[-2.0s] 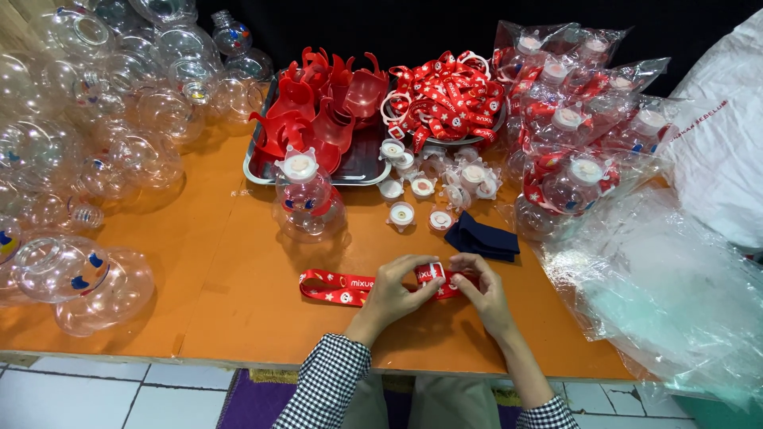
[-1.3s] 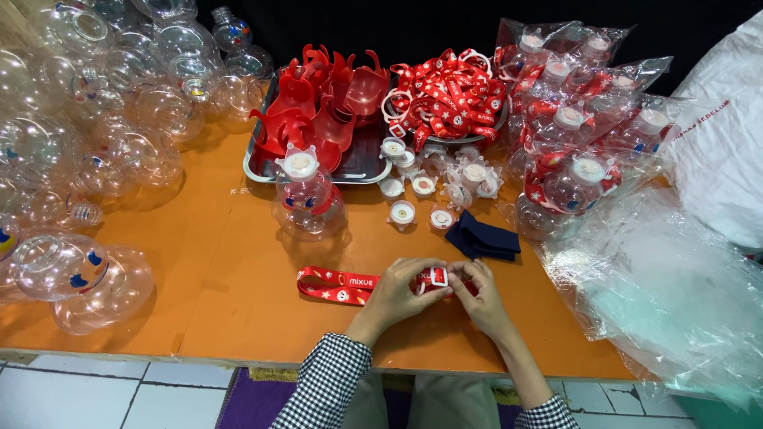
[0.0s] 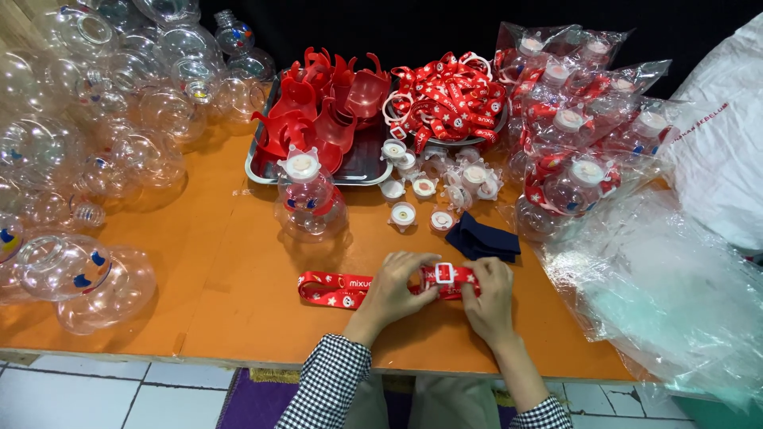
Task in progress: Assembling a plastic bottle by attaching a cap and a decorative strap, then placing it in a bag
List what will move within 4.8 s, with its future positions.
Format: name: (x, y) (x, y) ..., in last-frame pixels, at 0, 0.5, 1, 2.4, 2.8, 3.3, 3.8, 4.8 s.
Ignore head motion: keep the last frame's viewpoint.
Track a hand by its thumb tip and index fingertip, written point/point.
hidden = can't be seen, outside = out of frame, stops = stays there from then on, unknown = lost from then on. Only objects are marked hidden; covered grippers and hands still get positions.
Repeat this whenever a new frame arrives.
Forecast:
red lanyard strap with pale ring: (391, 287) (403, 281) (427, 281) (431, 274) (432, 275) (426, 265) (423, 266) (420, 267)
left hand: (434, 290)/(437, 261) (391, 287)/(403, 255) (359, 307)/(357, 255) (373, 276)/(371, 257) (370, 277)/(367, 269) (344, 252)/(346, 220) (342, 262)/(337, 247) (328, 268)/(329, 256)
right hand: (467, 279)/(462, 271) (495, 271)/(482, 266) (520, 259)/(510, 258) (485, 280)/(490, 267) (512, 265)/(487, 280) (510, 255)/(488, 263) (519, 258)/(513, 247) (512, 257)/(500, 248)

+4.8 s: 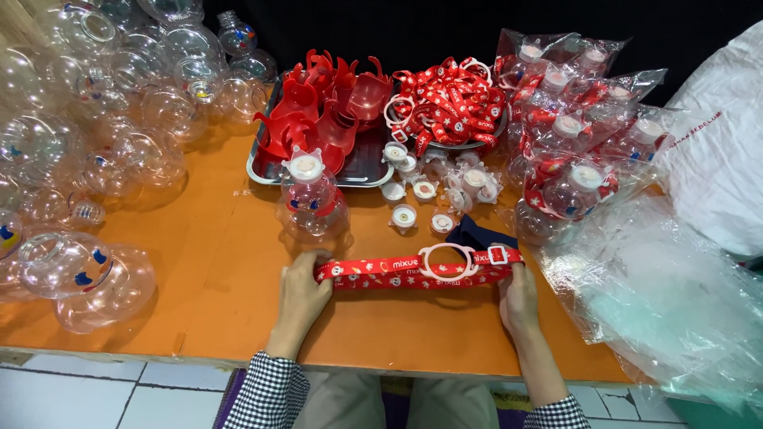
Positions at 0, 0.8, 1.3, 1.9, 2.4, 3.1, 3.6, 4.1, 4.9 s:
red lanyard strap with pale ring: (421, 269) (421, 282) (421, 277) (429, 255) (416, 261) (416, 264) (416, 261) (411, 273) (427, 281)
left hand: (330, 270)/(331, 257) (407, 315)/(405, 260) (442, 285)/(440, 254) (361, 255)/(352, 231) (323, 261)/(329, 244) (327, 259)/(327, 238) (329, 255)/(329, 232) (380, 270)/(370, 233) (404, 308)/(405, 245)
right hand: (512, 260)/(500, 251) (504, 264)/(492, 263) (500, 268)/(484, 270) (510, 262)/(506, 268) (505, 260)/(504, 264) (507, 267)/(500, 259) (506, 263)/(504, 256) (469, 286)/(481, 246) (442, 277)/(426, 250)

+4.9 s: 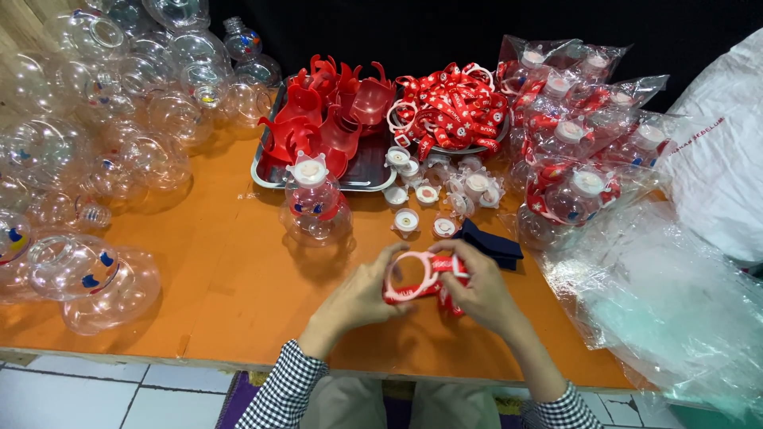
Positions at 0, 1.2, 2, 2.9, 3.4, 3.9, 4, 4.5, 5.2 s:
red lanyard strap with pale ring: (429, 284) (409, 266) (401, 265) (419, 254) (400, 250) (405, 251) (407, 250) (410, 252) (418, 242)
clear snowman bottle with white cap and red cape: (316, 205) (316, 205) (316, 205) (393, 265) (392, 273) (396, 276) (397, 275) (402, 280) (411, 288)
left hand: (406, 310)/(408, 247) (325, 273)/(329, 254) (337, 229)/(291, 194) (414, 293)/(365, 246) (411, 303)/(366, 251) (412, 306)/(368, 252) (412, 306)/(369, 253) (412, 311)/(372, 257) (420, 322)/(383, 261)
right hand: (444, 280)/(428, 253) (478, 276)/(472, 253) (402, 292)/(396, 270) (455, 267)/(445, 253) (420, 273)/(420, 262) (428, 261)/(426, 249) (428, 259)/(428, 247) (427, 267)/(427, 248) (442, 201)/(435, 193)

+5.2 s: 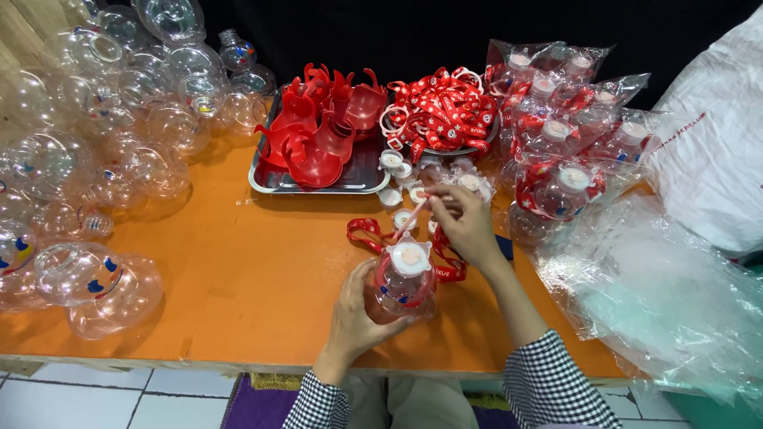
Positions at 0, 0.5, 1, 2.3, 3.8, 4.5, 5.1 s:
red lanyard strap with pale ring: (409, 241) (403, 217) (406, 213) (404, 237) (397, 256) (403, 250) (409, 251)
clear snowman bottle with white cap and red cape: (403, 285) (405, 254) stops
left hand: (414, 319)/(376, 261) (425, 289)/(377, 241) (387, 234)/(392, 195) (414, 250)/(405, 230) (409, 250)/(391, 234) (374, 251)/(372, 239) (390, 219)/(378, 227)
right hand: (431, 201)/(424, 194) (426, 185)/(424, 176) (425, 180)/(424, 175) (427, 238)/(421, 213) (423, 250)/(423, 247) (437, 249)/(426, 244) (423, 229)/(424, 225)

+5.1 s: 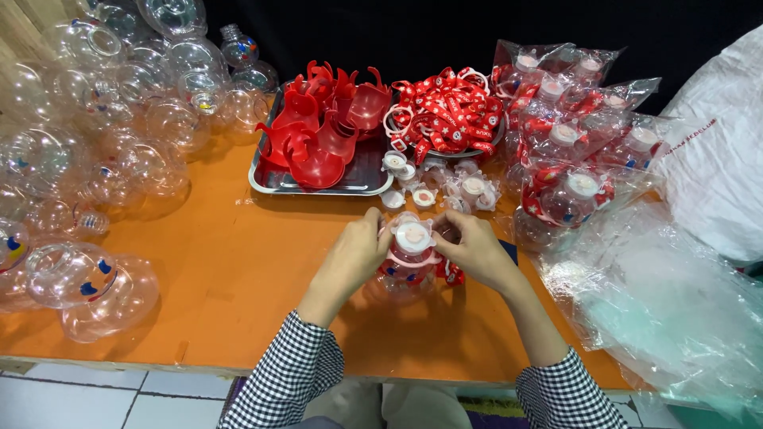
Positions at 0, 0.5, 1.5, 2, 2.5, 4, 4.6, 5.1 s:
red lanyard strap with pale ring: (414, 259) (409, 260) (403, 262) (405, 264) (404, 265) (402, 274) stops
left hand: (394, 225)/(382, 233) (389, 226)/(379, 241) (378, 234)/(380, 255) (373, 239)/(376, 259) (372, 242)/(374, 264) (423, 297)/(382, 247) (423, 296)/(385, 249) (425, 305)/(388, 257)
right hand: (428, 237)/(430, 232) (425, 237)/(441, 251) (437, 236)/(442, 256) (430, 235)/(432, 254) (436, 235)/(435, 251) (433, 241)/(427, 259) (432, 291)/(432, 252) (422, 290)/(437, 257)

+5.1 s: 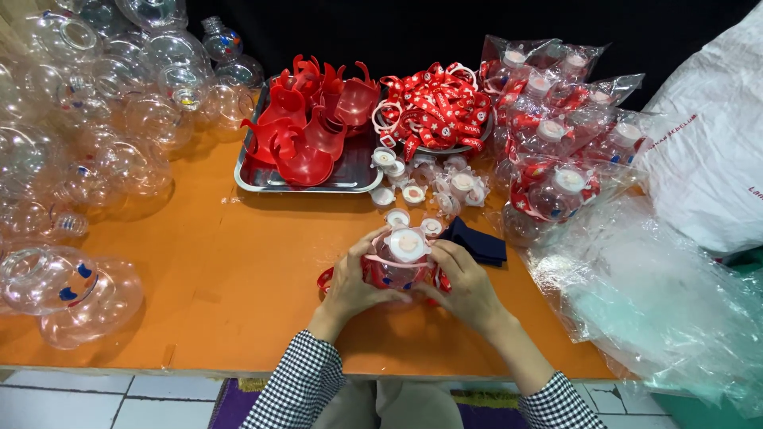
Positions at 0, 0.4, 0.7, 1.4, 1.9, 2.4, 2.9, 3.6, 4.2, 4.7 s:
left hand: (415, 298)/(378, 251) (401, 289)/(378, 257) (401, 287)/(377, 264) (385, 286)/(372, 272) (397, 283)/(371, 273) (393, 286)/(373, 275) (392, 287)/(372, 274) (393, 289)/(370, 277) (395, 289)/(368, 277) (389, 291)/(369, 279)
right hand: (412, 284)/(426, 251) (409, 279)/(422, 266) (410, 279)/(420, 274) (412, 279)/(423, 273) (411, 278)/(422, 273) (410, 281)/(421, 277) (408, 284)/(424, 233) (399, 292)/(414, 230) (402, 291)/(424, 241) (395, 293)/(413, 247)

